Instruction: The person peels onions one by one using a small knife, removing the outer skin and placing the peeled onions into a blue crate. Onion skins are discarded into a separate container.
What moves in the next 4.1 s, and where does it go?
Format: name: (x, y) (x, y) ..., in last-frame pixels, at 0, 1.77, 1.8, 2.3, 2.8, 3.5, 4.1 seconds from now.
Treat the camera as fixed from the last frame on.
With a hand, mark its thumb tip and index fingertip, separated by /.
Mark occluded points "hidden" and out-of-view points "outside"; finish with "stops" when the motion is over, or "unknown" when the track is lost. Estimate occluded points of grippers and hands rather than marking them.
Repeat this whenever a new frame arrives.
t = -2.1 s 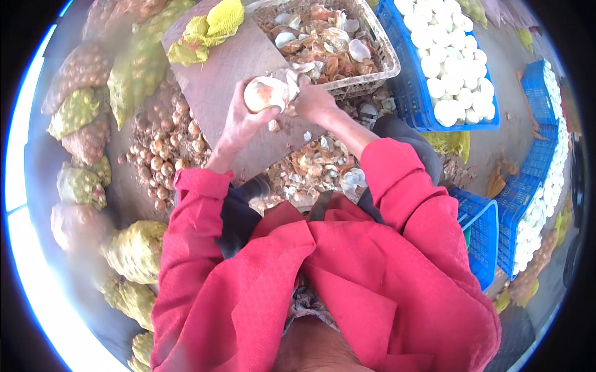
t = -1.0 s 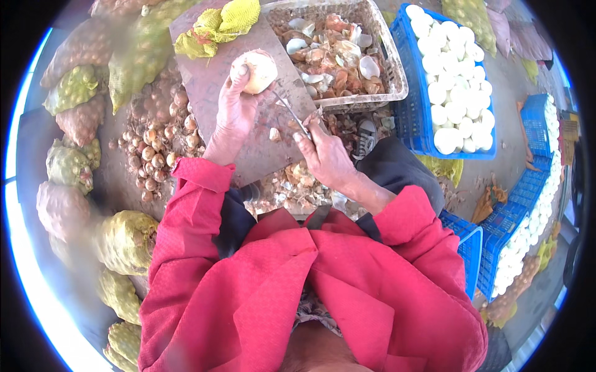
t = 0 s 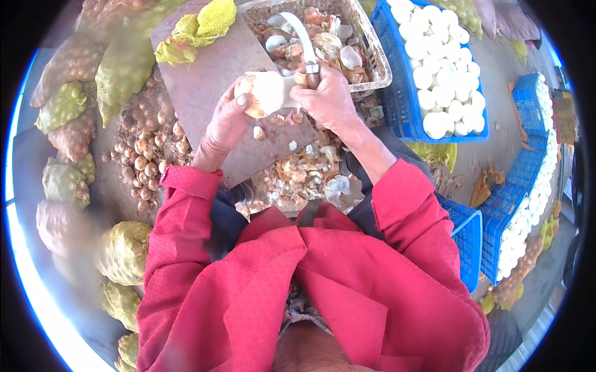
small curved knife: (308, 51) (305, 62) (305, 60) (298, 64) (311, 54) (393, 78) (455, 109)
large round onion: (262, 94) (269, 94) (270, 93) (274, 96) (276, 108) (275, 105) (430, 107)
left hand: (245, 95)/(261, 73) (247, 97)/(264, 64) (247, 97)/(264, 64) (266, 87)/(282, 77) (278, 113)/(284, 88) (256, 90)/(281, 93) (367, 118)/(364, 128)
right hand: (293, 90)/(300, 85) (291, 98)/(297, 83) (292, 98)/(298, 82) (303, 94)/(306, 78) (312, 81)/(313, 73) (278, 126)/(287, 82) (451, 124)/(427, 97)

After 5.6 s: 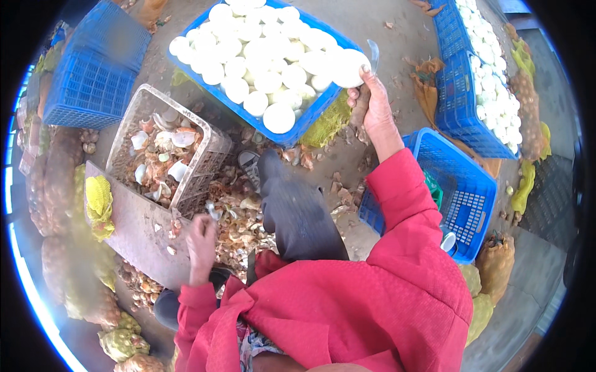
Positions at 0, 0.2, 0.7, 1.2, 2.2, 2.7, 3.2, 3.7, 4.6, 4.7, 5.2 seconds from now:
small curved knife: (367, 79) (344, 45) (271, 17) (275, 56) (166, 183) (165, 193) (153, 206) (145, 241) (162, 239) (165, 242) (166, 232)
large round onion: (349, 68) (320, 36) (268, 25) hidden hidden hidden hidden hidden hidden hidden hidden
round brown onion: hidden hidden hidden hidden hidden (145, 246) (144, 280) (134, 252) (163, 242) stops
left hand: (214, 224)/(212, 219) (252, 269)/(247, 251) (252, 265)/(246, 254) (224, 298)/(212, 282) (174, 300)/(176, 295) (146, 241)/(140, 246) (136, 288)/(142, 275) (125, 261)/(128, 240) (173, 247)/(155, 241) stops
right hand: (363, 69)/(355, 71) (332, 32)/(329, 37) (259, 24)/(271, 24) (273, 72)/(275, 71) (166, 192)/(165, 178) (174, 208)/(174, 196) (158, 220)/(159, 205) (146, 249)/(151, 246) (175, 248)/(177, 240) (177, 250)/(178, 242) (179, 238)/(178, 229)

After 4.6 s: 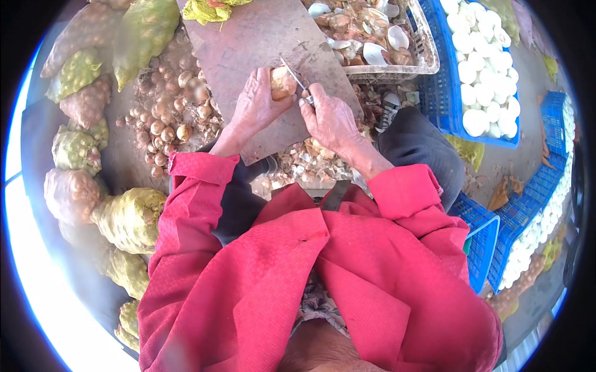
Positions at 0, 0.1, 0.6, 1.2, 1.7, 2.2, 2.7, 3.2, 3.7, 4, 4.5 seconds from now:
small curved knife: (298, 82) (297, 87) (297, 79) (328, 45) (332, 33) (333, 38) (340, 37) (366, 38) (336, 50) (349, 37) (358, 49)
round brown onion: (281, 84) (283, 82) (283, 84) (296, 52) (299, 53) (305, 53) (315, 62) (305, 60) (312, 70) (316, 67) (301, 61)
left hand: (289, 98)/(271, 74) (289, 98)/(271, 71) (290, 98)/(274, 70) (310, 76)/(285, 32) (307, 67)/(289, 32) (316, 76)/(293, 35) (315, 78)/(302, 35) (286, 55)/(301, 37) (325, 78)/(314, 45) (322, 75)/(318, 42) (290, 55)/(304, 41)
right hand: (304, 104)/(313, 99) (304, 107)/(312, 102) (307, 98)/(312, 90) (320, 52)/(312, 49) (325, 61)/(341, 60) (331, 63)/(344, 61) (343, 67)/(351, 53) (355, 65)/(354, 45) (341, 72)/(345, 59) (350, 64)/(358, 55) (355, 67)/(357, 44)

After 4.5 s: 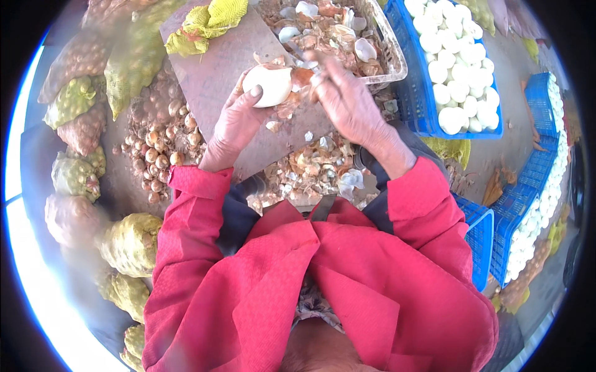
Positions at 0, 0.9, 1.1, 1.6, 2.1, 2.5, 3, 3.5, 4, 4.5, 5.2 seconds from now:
small curved knife: (315, 67) (306, 65) (315, 79) (311, 68) (294, 82) (289, 70) (306, 72) (289, 67) (311, 69) (309, 59) (298, 63)
round brown onion: (267, 86) (269, 77) (262, 76) (275, 78) (277, 83) (273, 80) (269, 72) (274, 71) (265, 68) (280, 70) (277, 78)
left hand: (255, 82)/(270, 66) (273, 85)/(265, 56) (250, 83)/(260, 55) (263, 80)/(276, 64) (271, 82)/(274, 69) (284, 86)/(270, 66) (256, 82)/(265, 53) (276, 77)/(269, 55) (234, 65)/(271, 49) (251, 66)/(273, 54) (262, 68)/(279, 60)
right hand: (313, 85)/(314, 62) (312, 83)/(312, 69) (311, 90)/(319, 97) (319, 69)/(310, 73) (310, 97)/(313, 68) (299, 82)/(298, 70) (312, 71)/(299, 88) (292, 87)/(301, 65) (318, 70)/(314, 65) (297, 85)/(304, 63) (296, 90)/(302, 73)

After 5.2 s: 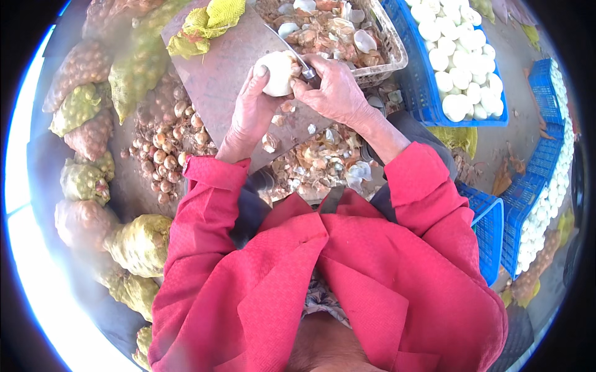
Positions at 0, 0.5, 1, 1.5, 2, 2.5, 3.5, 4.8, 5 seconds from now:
small curved knife: (296, 58) (312, 48) (324, 45) (306, 62) (311, 66) (305, 71) (338, 44) (446, 70) (496, 70)
round brown onion: (277, 73) (281, 73) (284, 81) (282, 73) (289, 74) (287, 74) (294, 87) (422, 58) (482, 57)
left hand: (261, 65)/(278, 56) (255, 63)/(284, 59) (264, 70)/(288, 60) (254, 65)/(286, 59) (275, 71)/(280, 56) (270, 70)/(280, 59) (264, 72)/(295, 65) (288, 92)/(290, 90) (283, 94)/(285, 92)
right hand: (295, 84)/(301, 68) (305, 76)/(308, 66) (314, 68)/(321, 62) (298, 86)/(311, 76) (314, 82)/(321, 78) (310, 86)/(318, 84) (332, 61)/(340, 61) (436, 53)/(420, 52) (490, 52)/(484, 60)

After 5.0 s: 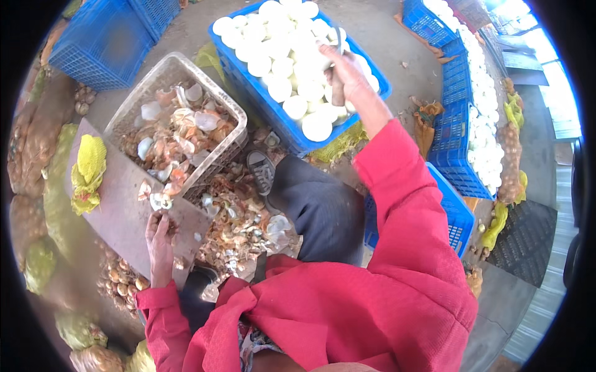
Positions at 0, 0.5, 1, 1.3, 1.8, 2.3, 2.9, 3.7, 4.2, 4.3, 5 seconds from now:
small curved knife: (337, 58) (340, 26) (334, 33) (195, 246) (148, 159) (166, 198) (167, 196) (144, 252) (146, 220) (148, 217) (154, 213)
round brown onion: (315, 56) (328, 36) hidden hidden hidden hidden hidden hidden hidden hidden hidden
brown onion with long roots: hidden hidden hidden hidden hidden (129, 253) (134, 248) (115, 258) (133, 224) (132, 222) (130, 217)
left hand: (164, 217)/(165, 213) (160, 219)/(161, 215) (134, 225)/(134, 218) (103, 263)/(103, 257) (106, 302)/(103, 292) (122, 265)/(121, 262) (142, 246)/(132, 238) (126, 260)/(117, 239) (151, 223)/(131, 209) (150, 220)/(130, 207) (146, 222)/(120, 197)
right hand: (319, 45)/(322, 55) (327, 27)/(334, 32) (322, 36)/(320, 35) (193, 261)/(189, 253) (145, 172)/(145, 165) (166, 210)/(167, 199) (166, 209)/(174, 199) (144, 259)/(138, 242) (162, 234)/(164, 219) (158, 229)/(164, 217) (144, 206)/(147, 214)

